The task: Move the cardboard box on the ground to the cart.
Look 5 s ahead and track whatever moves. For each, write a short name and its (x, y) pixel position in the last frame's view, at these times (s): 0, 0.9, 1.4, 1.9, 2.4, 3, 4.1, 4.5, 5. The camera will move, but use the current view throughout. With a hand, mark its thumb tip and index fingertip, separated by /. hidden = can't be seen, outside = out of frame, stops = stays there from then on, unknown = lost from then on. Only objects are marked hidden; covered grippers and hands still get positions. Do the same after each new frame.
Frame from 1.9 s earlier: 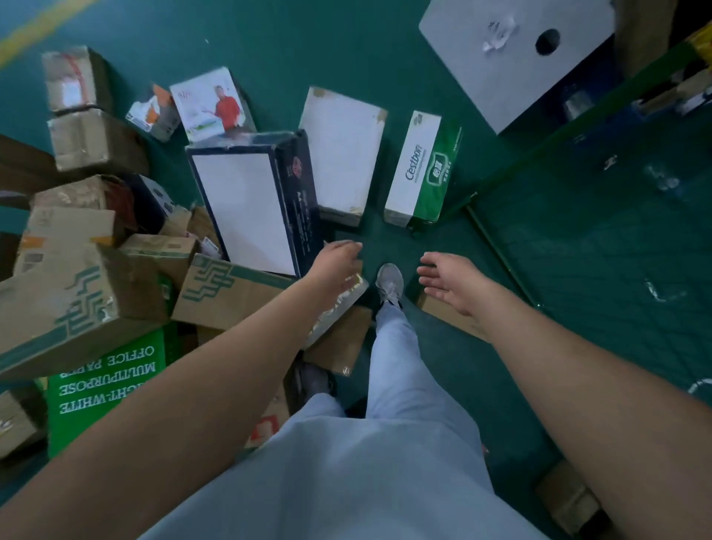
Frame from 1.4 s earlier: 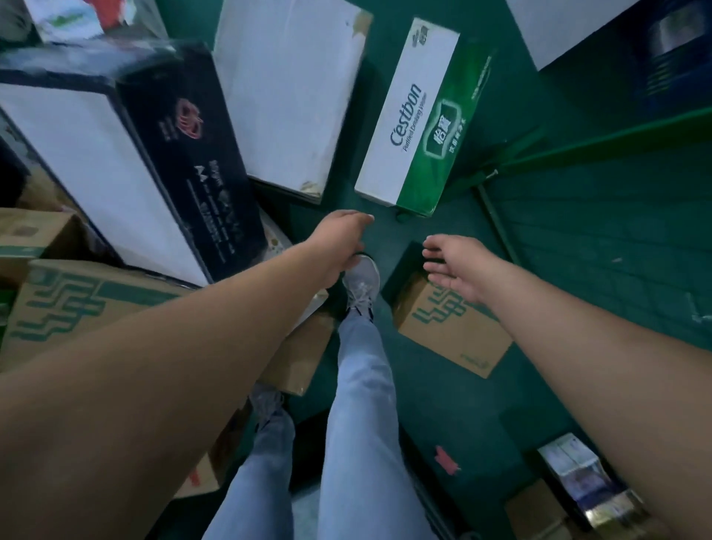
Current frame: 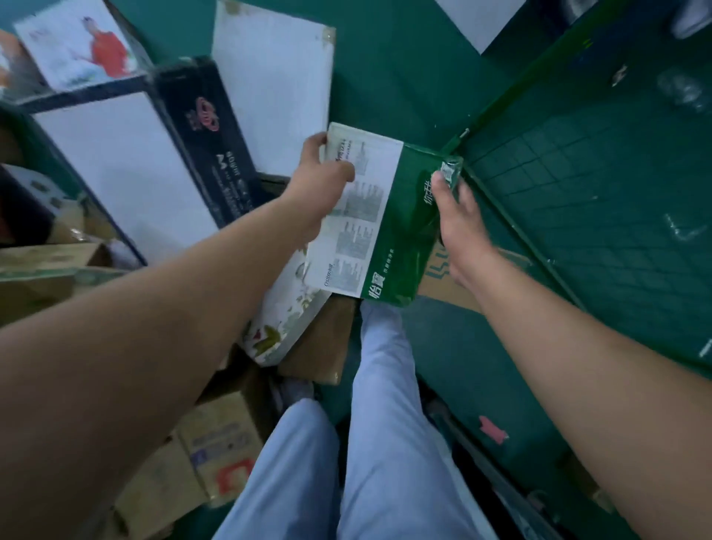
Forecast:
green and white Cestbon box: (380, 215) (340, 486) outside outside outside outside outside outside outside
left hand: (345, 179)/(331, 141) outside outside outside outside outside outside outside outside
right hand: (436, 174)/(447, 172) outside outside unknown

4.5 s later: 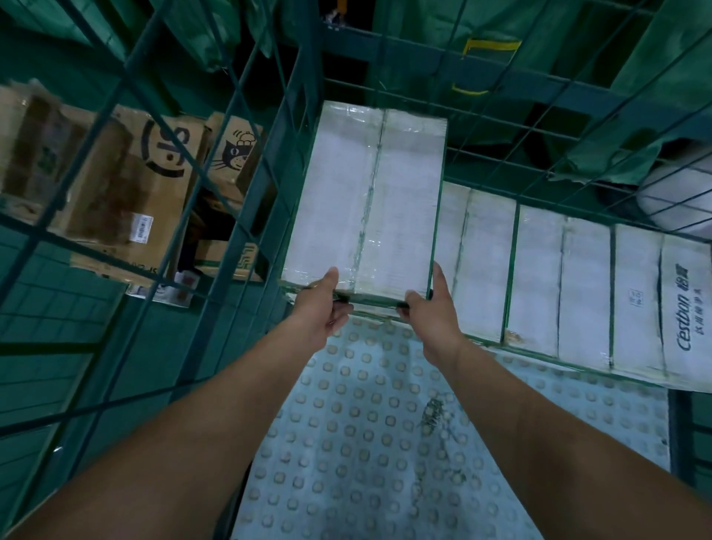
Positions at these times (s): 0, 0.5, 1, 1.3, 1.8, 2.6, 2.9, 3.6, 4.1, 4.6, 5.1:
left hand: (336, 270)/(341, 284) (348, 297)/(340, 314) outside unknown
right hand: (413, 294)/(433, 262) (405, 302)/(445, 285) outside unknown

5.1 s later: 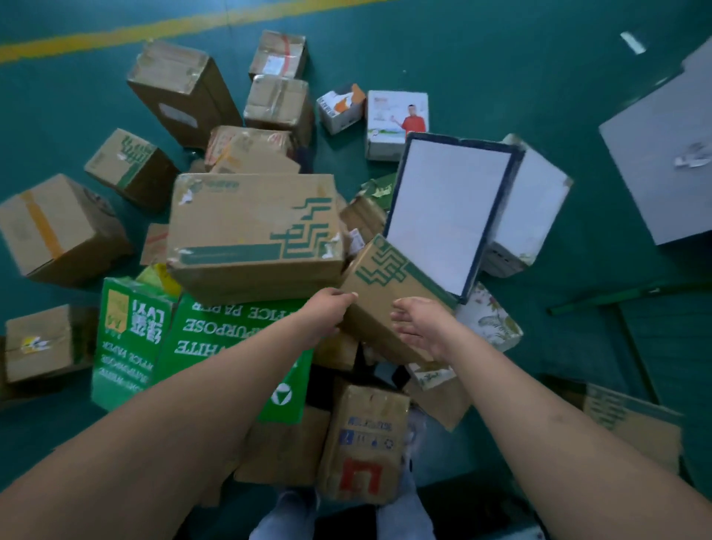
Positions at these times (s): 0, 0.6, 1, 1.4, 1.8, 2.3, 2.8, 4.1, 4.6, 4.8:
navy paper box with white top: (451, 212) (451, 212) (454, 211) (449, 212) (450, 207) (475, 212) (555, 264) outside outside outside
left hand: (355, 292)/(350, 296) (459, 248)/(444, 250) (457, 236)/(437, 234) (432, 218)/(402, 213) (418, 224)/(396, 224) (432, 196)/(425, 200) (514, 204)/(497, 233) unknown
right hand: (397, 302)/(391, 307) (487, 261)/(495, 262) (483, 237)/(500, 232) (492, 256)/(498, 248) (496, 259)/(492, 261) (544, 220)/(537, 224) outside/(709, 300) unknown

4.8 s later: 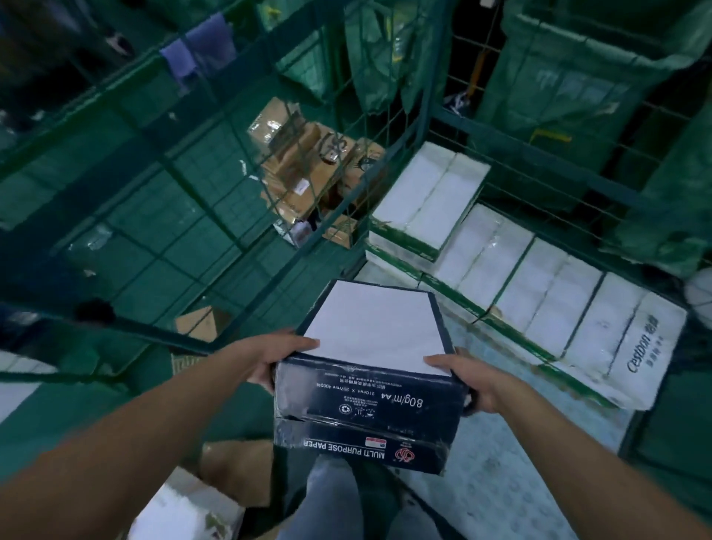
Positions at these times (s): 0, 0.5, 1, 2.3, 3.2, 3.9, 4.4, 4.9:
navy paper box with white top: (373, 367) (365, 313) (360, 309) (352, 326) stops
left hand: (323, 345)/(311, 351) (319, 319)/(312, 301) (317, 324)/(306, 300) (264, 322)/(246, 301) outside outside outside outside
right hand: (420, 359)/(438, 359) (388, 346)/(417, 338) (367, 349)/(392, 348) (294, 315)/(305, 296) outside outside outside outside

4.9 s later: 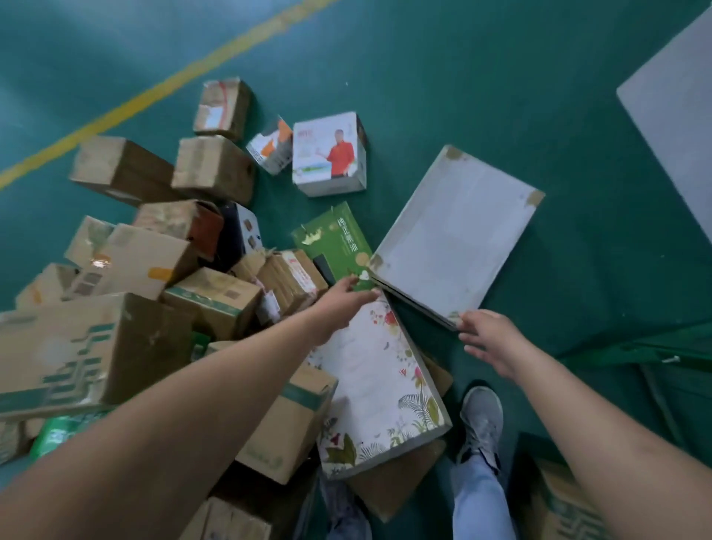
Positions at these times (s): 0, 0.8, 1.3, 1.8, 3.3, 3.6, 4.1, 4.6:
white box with taped corners: (456, 236) (458, 240) (430, 283) (339, 432) outside outside outside outside
left hand: (377, 294)/(356, 282) (396, 270)/(379, 263) (389, 244)/(371, 243) (93, 497)/(173, 356) unknown
right hand: (462, 317)/(459, 321) (460, 304)/(470, 312) (488, 271)/(507, 285) outside unknown

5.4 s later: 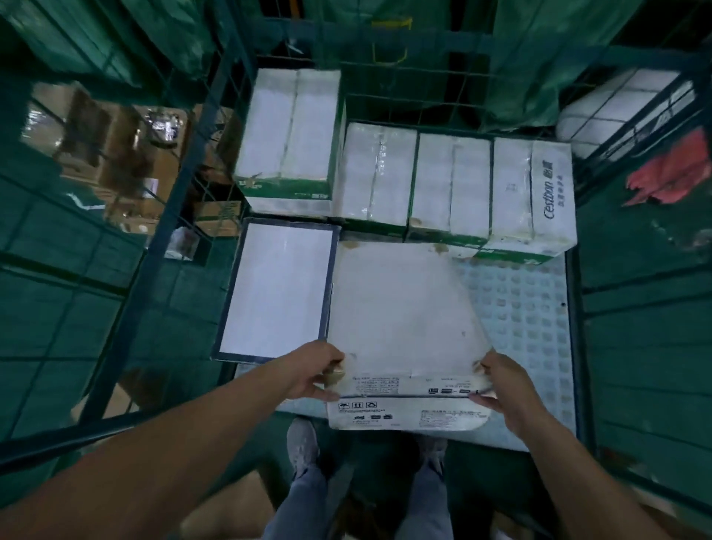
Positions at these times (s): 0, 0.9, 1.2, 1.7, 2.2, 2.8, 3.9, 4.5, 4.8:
white box with taped corners: (406, 328) (386, 305) (383, 304) (379, 321) (379, 321) (379, 321) hidden hidden hidden
left hand: (340, 360)/(344, 364) (343, 356)/(332, 343) (348, 361)/(331, 341) (331, 325)/(315, 302) (242, 279)/(203, 228) outside outside outside outside
right hand: (481, 365)/(474, 370) (424, 370)/(437, 349) (419, 372)/(431, 351) (407, 341)/(423, 321) (307, 296)/(319, 255) (15, 519)/(40, 498) outside outside outside

